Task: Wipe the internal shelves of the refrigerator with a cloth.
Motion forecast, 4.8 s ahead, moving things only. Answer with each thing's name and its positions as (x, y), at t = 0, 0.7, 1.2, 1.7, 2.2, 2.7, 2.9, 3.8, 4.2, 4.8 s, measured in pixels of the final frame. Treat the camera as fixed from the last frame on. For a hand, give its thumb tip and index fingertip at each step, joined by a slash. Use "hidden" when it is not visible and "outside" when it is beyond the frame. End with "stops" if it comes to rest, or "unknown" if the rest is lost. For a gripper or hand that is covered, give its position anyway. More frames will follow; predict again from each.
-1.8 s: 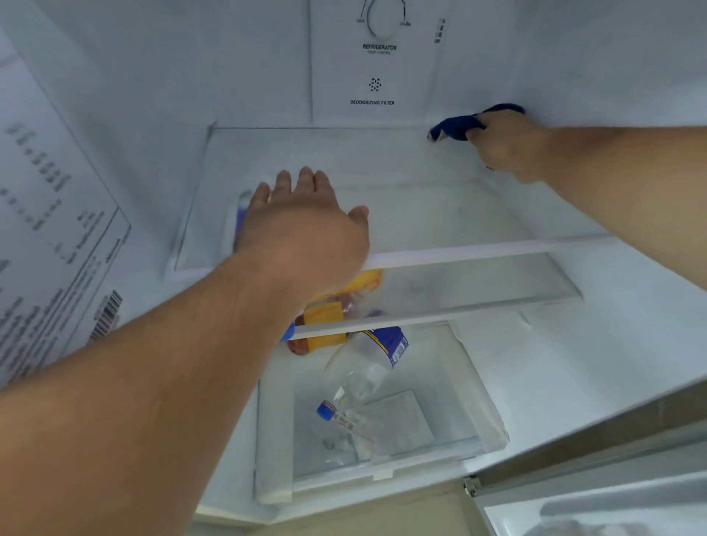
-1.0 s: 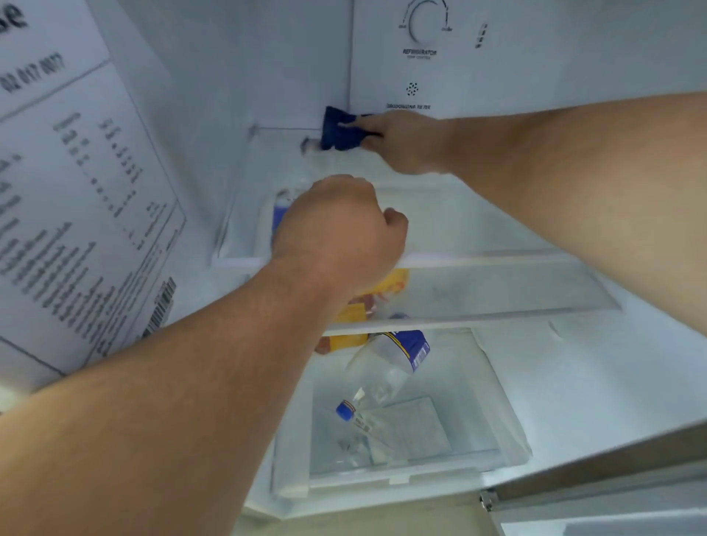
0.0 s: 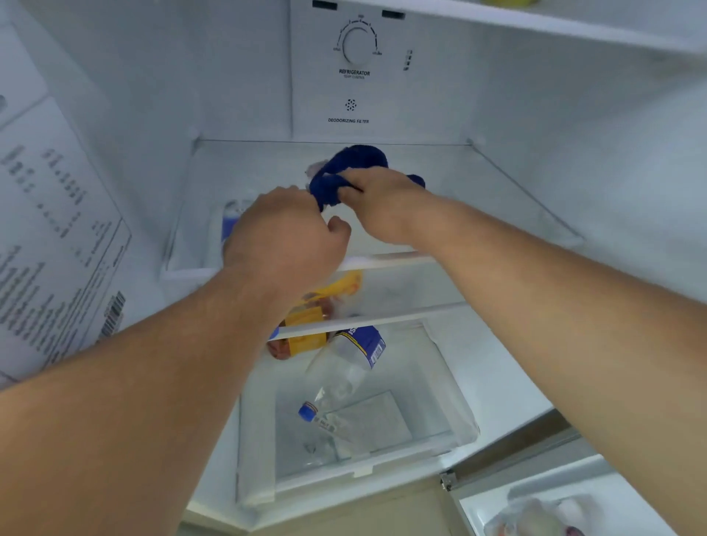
dark blue cloth: (345, 167) (453, 161) (310, 169) (225, 162) (458, 150) (322, 172) (230, 156) (468, 166) (368, 183) (442, 132)
left hand: (332, 209)/(309, 218) (334, 209)/(304, 199) (333, 208)/(306, 213) (335, 213)/(305, 213) (335, 211)/(304, 211) (334, 211)/(312, 220) (340, 210)/(315, 219) (335, 210)/(304, 213) (316, 210)/(306, 227) (317, 214)/(308, 230)
right hand: (341, 186)/(338, 184) (464, 184)/(460, 170) (322, 174)/(319, 188) (253, 175)/(243, 171) (473, 170)/(467, 160) (335, 187)/(330, 195) (242, 168)/(241, 174) (477, 183)/(474, 152) (381, 217)/(359, 204) (446, 153)/(445, 155)

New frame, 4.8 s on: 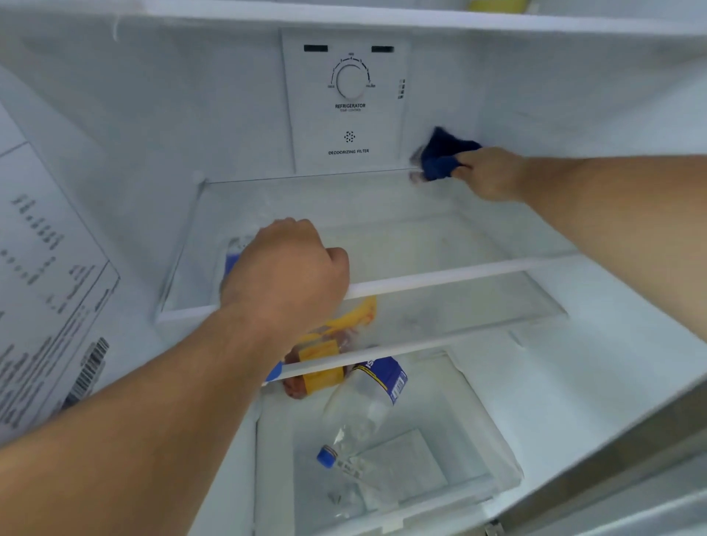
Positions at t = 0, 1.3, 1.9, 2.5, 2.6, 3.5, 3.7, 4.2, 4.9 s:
dark blue cloth: (443, 152) (203, 200) (478, 211) (367, 208) (418, 211) (492, 351) (488, 339) (574, 263) hidden
left hand: (317, 243)/(308, 261) (359, 245)/(328, 269) (395, 293)/(358, 255) (386, 285)/(340, 266) (382, 280)/(341, 266) (473, 280)/(457, 278) (473, 290)/(452, 296) (436, 213)/(457, 246) unknown
right hand: (449, 172)/(449, 175) (216, 206)/(235, 218) (503, 223)/(497, 238) (387, 196)/(371, 209) (442, 203)/(428, 222) (508, 334)/(523, 314) (561, 331)/(580, 353) outside/(698, 200) unknown

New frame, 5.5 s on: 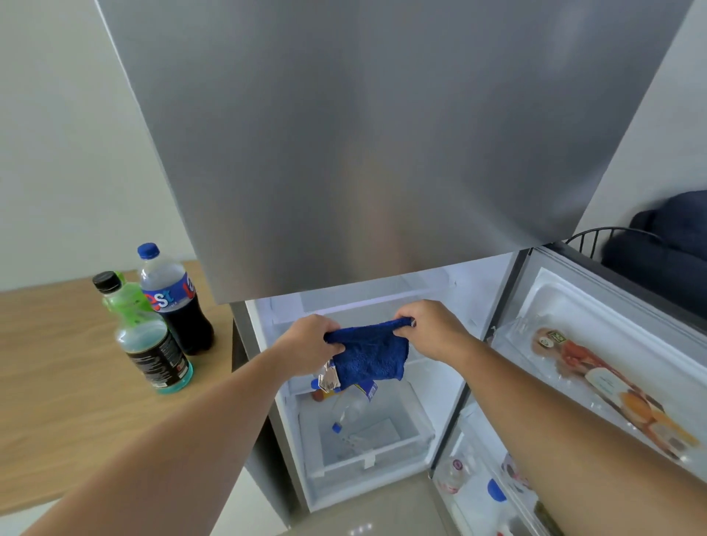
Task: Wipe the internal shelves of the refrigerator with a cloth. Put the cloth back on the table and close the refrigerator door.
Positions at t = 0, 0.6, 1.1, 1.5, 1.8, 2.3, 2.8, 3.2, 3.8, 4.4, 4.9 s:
dark blue cloth: (369, 354) (366, 367) (331, 371) (258, 372) (165, 383) (72, 407) (91, 377) (98, 369) (109, 430) (50, 439) (79, 424)
left hand: (336, 343)/(343, 350) (320, 374)/(327, 382) (272, 381)/(283, 389) (149, 398)/(144, 411) outside outside outside outside outside (34, 449)/(50, 410) (236, 408)/(247, 365)
right hand: (400, 329)/(397, 332) (405, 358)/(398, 363) (368, 369)/(362, 378) (255, 368)/(247, 376) (123, 385)/(116, 395) outside (18, 364)/(8, 371) (39, 359)/(24, 367) (53, 461)/(46, 462) (92, 429)/(98, 385) (301, 395)/(319, 348)

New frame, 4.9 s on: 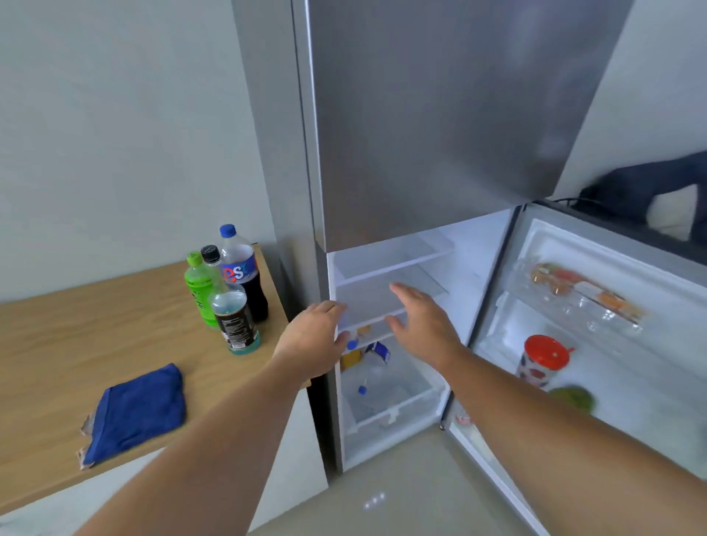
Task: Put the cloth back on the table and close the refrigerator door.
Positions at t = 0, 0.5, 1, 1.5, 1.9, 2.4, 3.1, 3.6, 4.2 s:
gray refrigerator door with inner racks: (591, 365) (591, 365) (591, 365) (591, 365) (696, 376) (679, 390) (643, 407) (607, 417) (501, 374)
left hand: (348, 327)/(346, 300) (448, 327)/(448, 292) (493, 331)/(495, 289) (544, 294)/(541, 253) (551, 289)/(547, 247) (540, 288)/(537, 245) (549, 293)/(546, 247) (531, 285)/(541, 241) (517, 280)/(512, 274)
right hand: (390, 316)/(395, 283) (486, 325)/(495, 289) (531, 326)/(543, 292) (640, 268)/(664, 229) (660, 276)/(697, 251) (660, 275)/(689, 243) (600, 284)/(633, 253) (566, 292)/(598, 253) (509, 256)/(496, 265)

